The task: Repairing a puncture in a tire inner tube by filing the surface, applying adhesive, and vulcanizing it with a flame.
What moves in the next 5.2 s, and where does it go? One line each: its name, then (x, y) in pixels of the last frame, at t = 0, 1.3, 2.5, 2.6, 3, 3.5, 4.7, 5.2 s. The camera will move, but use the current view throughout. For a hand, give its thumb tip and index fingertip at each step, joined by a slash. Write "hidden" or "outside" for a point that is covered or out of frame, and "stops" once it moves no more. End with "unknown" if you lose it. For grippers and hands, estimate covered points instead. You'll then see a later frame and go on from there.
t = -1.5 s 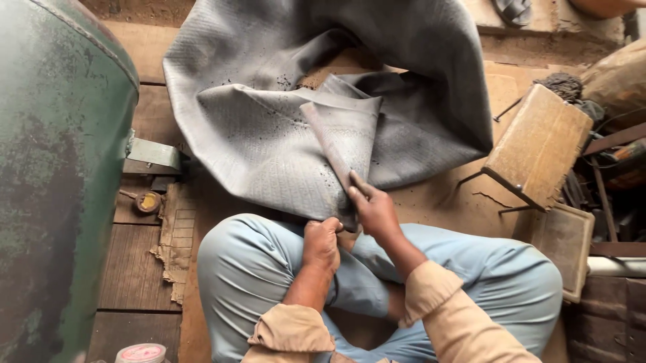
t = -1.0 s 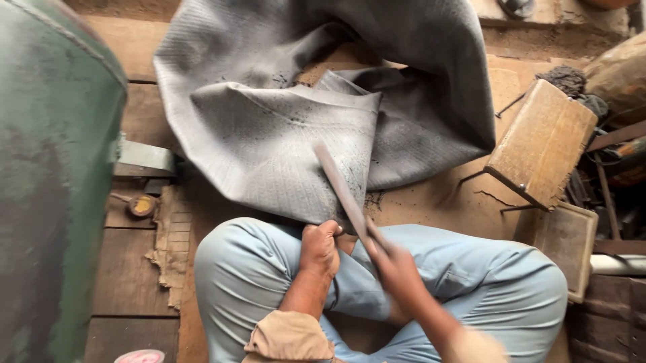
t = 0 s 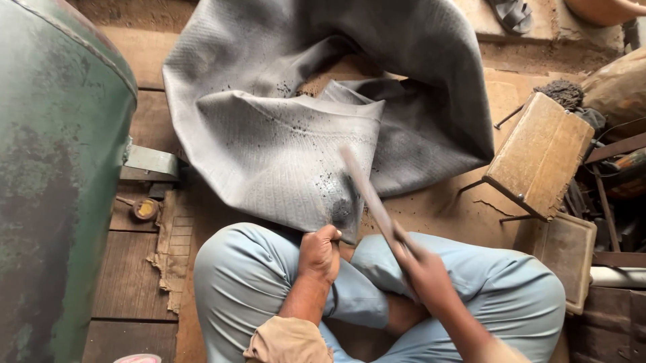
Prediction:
gray rubber inner tube: (321, 113) (320, 112) (319, 119) (320, 121) (319, 116) (308, 114) (276, 100) (276, 100)
long flat metal file: (373, 204) (364, 179) (382, 129) (381, 129) (380, 130) (367, 137) stops
red adhesive tin can: hidden hidden hidden hidden hidden outside (548, 230) (447, 198)
round metal can lid: hidden hidden hidden hidden hidden outside (600, 232) (458, 195)
left hand: (337, 231)/(336, 231) (337, 231)/(336, 231) (305, 205)/(326, 201) (305, 204)/(326, 201) (307, 204)/(329, 200) (318, 203)/(331, 191) (396, 250)/(367, 248) (400, 252)/(374, 251)
right hand: (396, 249)/(395, 230) (386, 230)/(387, 209) (409, 172)/(414, 152) (409, 171)/(413, 153) (407, 172)/(412, 161) (478, 187)/(489, 172) (537, 226)/outside (427, 214)/(473, 173)

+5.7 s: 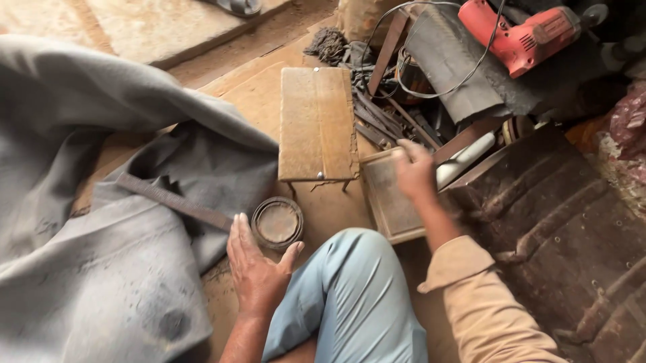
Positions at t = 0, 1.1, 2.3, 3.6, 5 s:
long flat metal file: (180, 204) (180, 204) (181, 207) (385, 171) (410, 163)
dark-handled adhesive brush: hidden hidden (394, 194) hidden (413, 218)
left hand: (298, 244)/(241, 215) (301, 223)/(248, 190) (224, 224)/(203, 226) (300, 239)/(263, 203) (302, 237)/(249, 194)
right hand: (395, 153)/(399, 141) (433, 88)/(441, 86) (390, 204)/(401, 194) (372, 167)/(354, 173) (390, 154)/(372, 178)

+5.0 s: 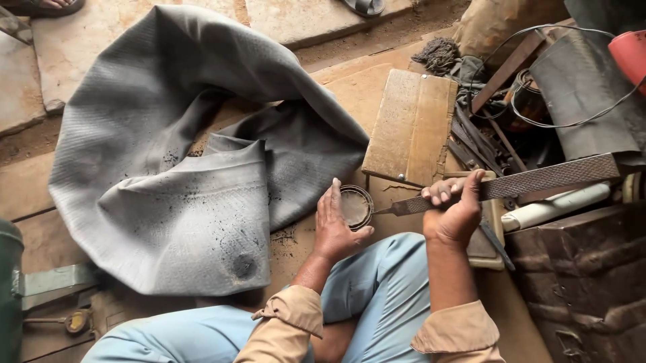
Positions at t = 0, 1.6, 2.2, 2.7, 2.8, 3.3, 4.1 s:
long flat metal file: (505, 187) hidden (397, 234) (424, 241) (431, 243) (472, 254) (604, 255)
red adhesive tin can: (350, 212) (344, 221) (332, 242) (333, 218) (336, 218) (344, 213) (344, 213)
round metal can lid: (353, 207) (352, 209) hidden hidden hidden (322, 182) (356, 158)
left hand: (370, 230)/(333, 177) (369, 232)/(328, 193) (375, 233)/(335, 192) (393, 216)/(358, 189) (389, 205)/(356, 180) (321, 185)/(319, 171) (335, 125)/(354, 130)

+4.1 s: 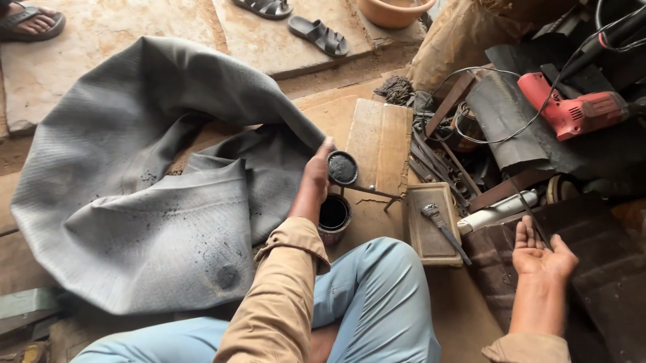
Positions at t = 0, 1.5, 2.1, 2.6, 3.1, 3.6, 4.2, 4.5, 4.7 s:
gray rubber inner tube: (167, 184) (157, 185) (156, 181) (162, 177) (158, 176) (143, 188) (148, 192) stops
long flat metal file: (540, 234) (550, 262) stops
dark-handled adhesive brush: (445, 232) (461, 215) (401, 193) (338, 205) (338, 206) (365, 206) (372, 207) (356, 220) (352, 220)
left hand: (324, 137)/(338, 144) (206, 283)/(222, 277) (193, 283)/(219, 275) (201, 280)/(221, 273) stops
right hand: (559, 237)/(537, 222) (477, 230)/(479, 234) (418, 205)/(419, 198) (335, 205)/(338, 200) (333, 208)/(335, 202) (386, 205)/(384, 203) (400, 214)/(397, 211) (376, 223)/(375, 217) (372, 223)/(371, 217)

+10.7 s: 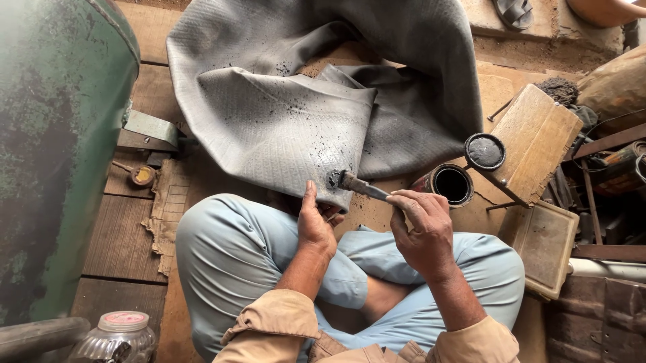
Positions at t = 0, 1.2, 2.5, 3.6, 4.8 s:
dark-handled adhesive brush: (371, 191) (361, 180) (352, 177) (364, 171) (402, 179)
right hand: (394, 211)/(390, 199) (380, 191)/(374, 190) (366, 185)/(360, 176) (378, 178)/(374, 169) (438, 193)/(436, 180)

